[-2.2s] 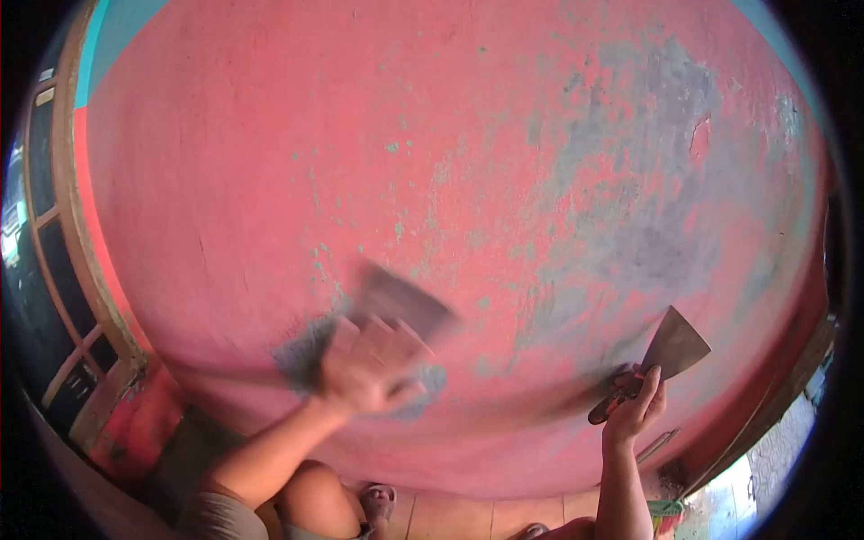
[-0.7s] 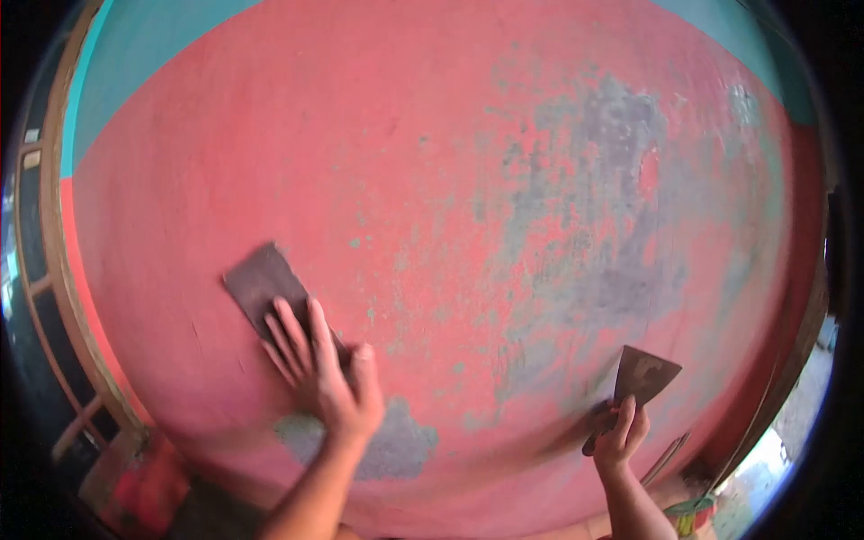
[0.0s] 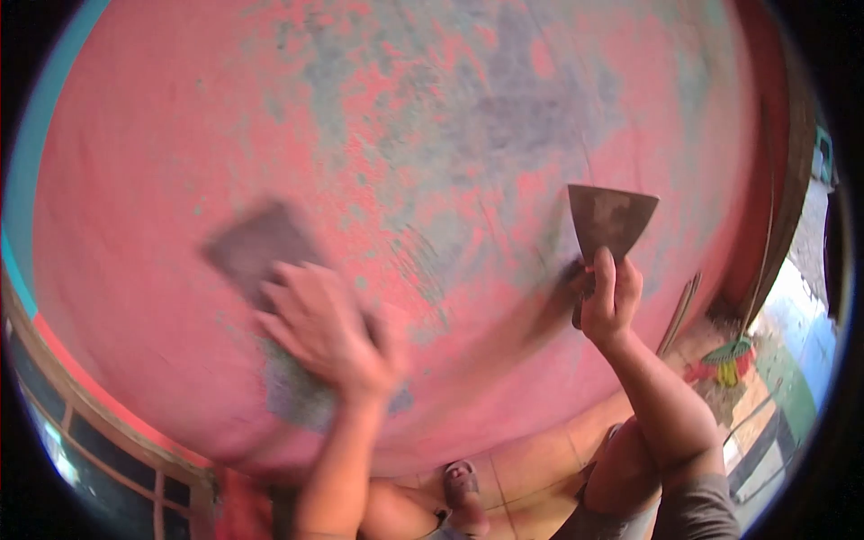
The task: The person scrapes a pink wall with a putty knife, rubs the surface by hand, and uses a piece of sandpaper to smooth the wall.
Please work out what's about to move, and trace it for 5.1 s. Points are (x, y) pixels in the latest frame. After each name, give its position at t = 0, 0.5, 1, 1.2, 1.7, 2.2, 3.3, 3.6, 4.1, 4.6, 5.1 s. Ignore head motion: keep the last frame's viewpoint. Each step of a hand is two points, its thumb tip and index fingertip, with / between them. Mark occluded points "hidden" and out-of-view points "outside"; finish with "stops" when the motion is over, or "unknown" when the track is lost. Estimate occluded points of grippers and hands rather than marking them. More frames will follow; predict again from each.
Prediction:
putty knife with black and orange handle: (602, 248) (601, 253) (546, 304) (516, 315) (516, 303) (493, 355) (496, 341) (500, 341) (523, 342) (509, 335) (516, 327)
dark folded sandpaper sheet: (281, 270) (282, 219) (346, 358) (327, 383) (408, 444) (452, 460) (498, 434) (503, 434) (533, 431) (524, 421) (535, 411)
left hand: (393, 318)/(328, 274) (411, 265)/(341, 214) (403, 407)/(365, 379) (362, 434)/(321, 407) (372, 434)/(375, 402) (472, 384)/(484, 388) (474, 339)/(501, 341) (478, 339)/(503, 335) (505, 339)/(526, 338) (484, 316)/(516, 323) (495, 315)/(521, 320)
right hand: (604, 250)/(589, 266) (601, 252)/(589, 266) (543, 310)/(539, 321) (518, 322)/(512, 330) (509, 315)/(518, 288) (485, 321)/(485, 330) (491, 317)/(485, 328) (490, 318)/(486, 327) (523, 324)/(512, 332) (511, 307)/(497, 317) (512, 302)/(502, 316)

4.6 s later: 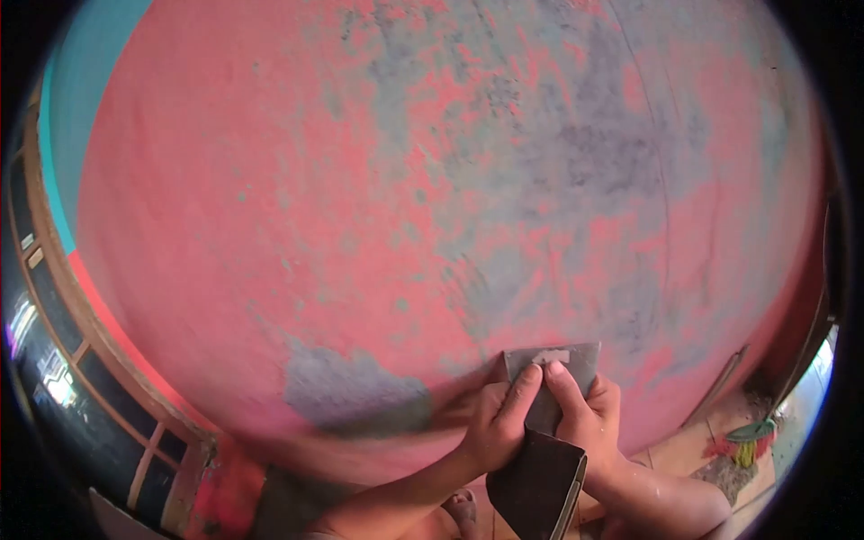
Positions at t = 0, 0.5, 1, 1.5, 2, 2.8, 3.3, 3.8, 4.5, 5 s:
putty knife with black and orange handle: (547, 396) (556, 388) (552, 394) (543, 399) (549, 391) (546, 407) (545, 413) (556, 416) (558, 415) (540, 416)
dark folded sandpaper sheet: (536, 487) (550, 482) (549, 486) (540, 488) (544, 485) (542, 488) (543, 490) (524, 515) (527, 504) (527, 504)
left hand: (526, 371)/(556, 383) (537, 371)/(562, 381) (533, 371)/(560, 378) (527, 375)/(552, 388) (534, 371)/(555, 387) (533, 384)/(550, 392) (531, 388)/(555, 400) (565, 461)/(543, 476) (530, 414)/(553, 430) (510, 381)/(531, 400)
right hand: (556, 368)/(539, 374) (559, 361)/(544, 374) (556, 363)/(545, 375) (549, 370)/(537, 382) (555, 365)/(541, 381) (552, 373)/(542, 387) (551, 387)/(542, 400) (552, 378)/(549, 394) (563, 373)/(550, 392) (547, 374)/(537, 393)

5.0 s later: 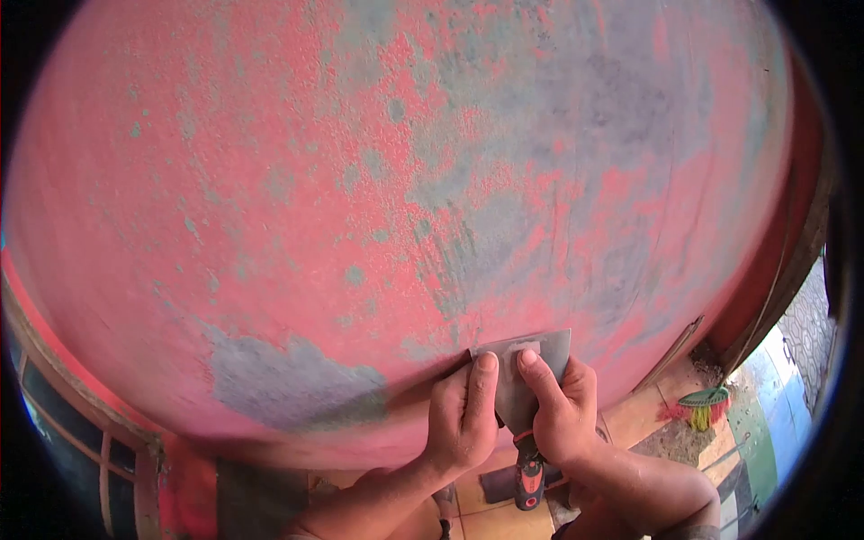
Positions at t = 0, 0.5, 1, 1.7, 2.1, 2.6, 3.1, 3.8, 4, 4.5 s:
left hand: (486, 361)/(508, 380) (491, 364)/(519, 375) (499, 368)/(522, 378) (501, 358)/(514, 395) (501, 353)/(527, 383) (511, 353)/(529, 382) (504, 347)/(533, 387) (505, 361)/(528, 380) (504, 343)/(531, 369) (500, 334)/(524, 372)
right hand: (530, 351)/(515, 372) (526, 351)/(510, 365) (530, 357)/(510, 373) (533, 367)/(501, 399) (536, 365)/(508, 400) (539, 367)/(517, 410) (537, 361)/(514, 401) (534, 368)/(512, 411) (532, 356)/(509, 397) (531, 350)/(507, 395)

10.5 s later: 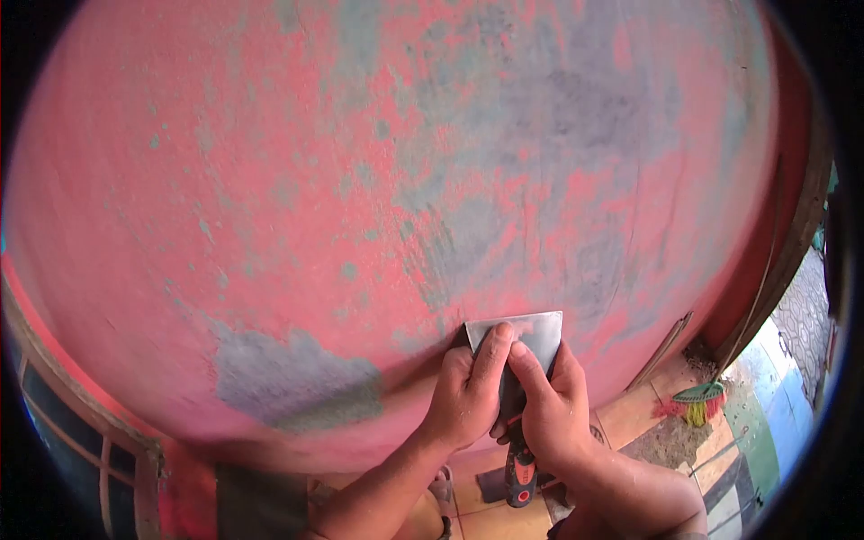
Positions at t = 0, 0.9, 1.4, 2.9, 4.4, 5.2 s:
putty knife with black and orange handle: (514, 387) (506, 399) (507, 391) (508, 388) (628, 360) (673, 326)
left hand: (496, 328)/(519, 356) (480, 354)/(508, 378) (484, 344)/(513, 366) (484, 340)/(507, 379) (504, 435)/(517, 413) (522, 439)/(500, 445)
right hand: (519, 345)/(512, 354) (512, 360)/(502, 375) (515, 355)/(504, 369) (514, 352)/(504, 368) (649, 325)/(628, 323) (693, 294)/(673, 298)

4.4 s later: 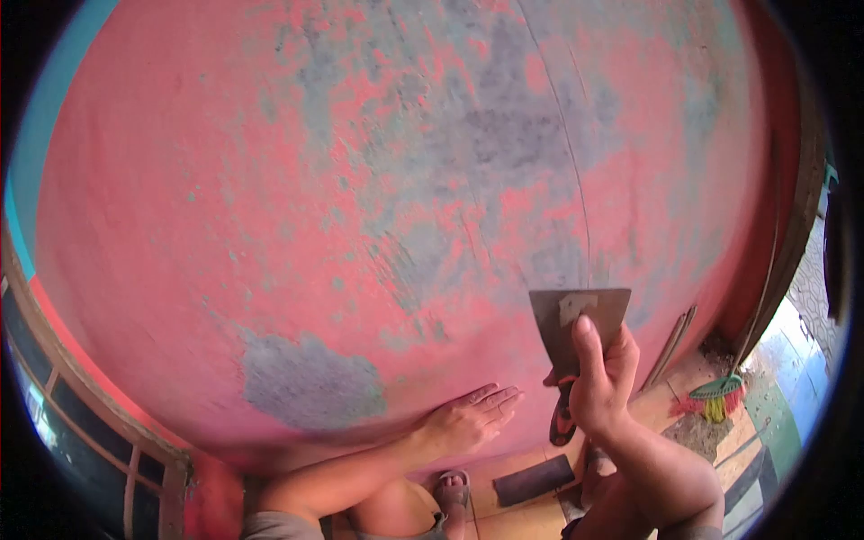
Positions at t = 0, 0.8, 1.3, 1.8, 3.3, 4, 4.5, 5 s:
putty knife with black and orange handle: (575, 348) (642, 318) (646, 326) (647, 319) (466, 393) (462, 403) (466, 389) (461, 386)
left hand: (495, 428)/(507, 408) (508, 430)/(488, 435) (458, 403)/(448, 389) (430, 381)/(410, 363) (441, 416)/(424, 378) (431, 394)/(458, 381) (427, 339)/(466, 342) (421, 341)/(460, 350)
right hand: (591, 315)/(576, 315) (658, 285)/(642, 291) (668, 293)/(648, 297) (671, 293)/(646, 297) (472, 366)/(479, 352) (447, 383)/(453, 370) (464, 325)/(461, 332) (458, 332)/(457, 344)

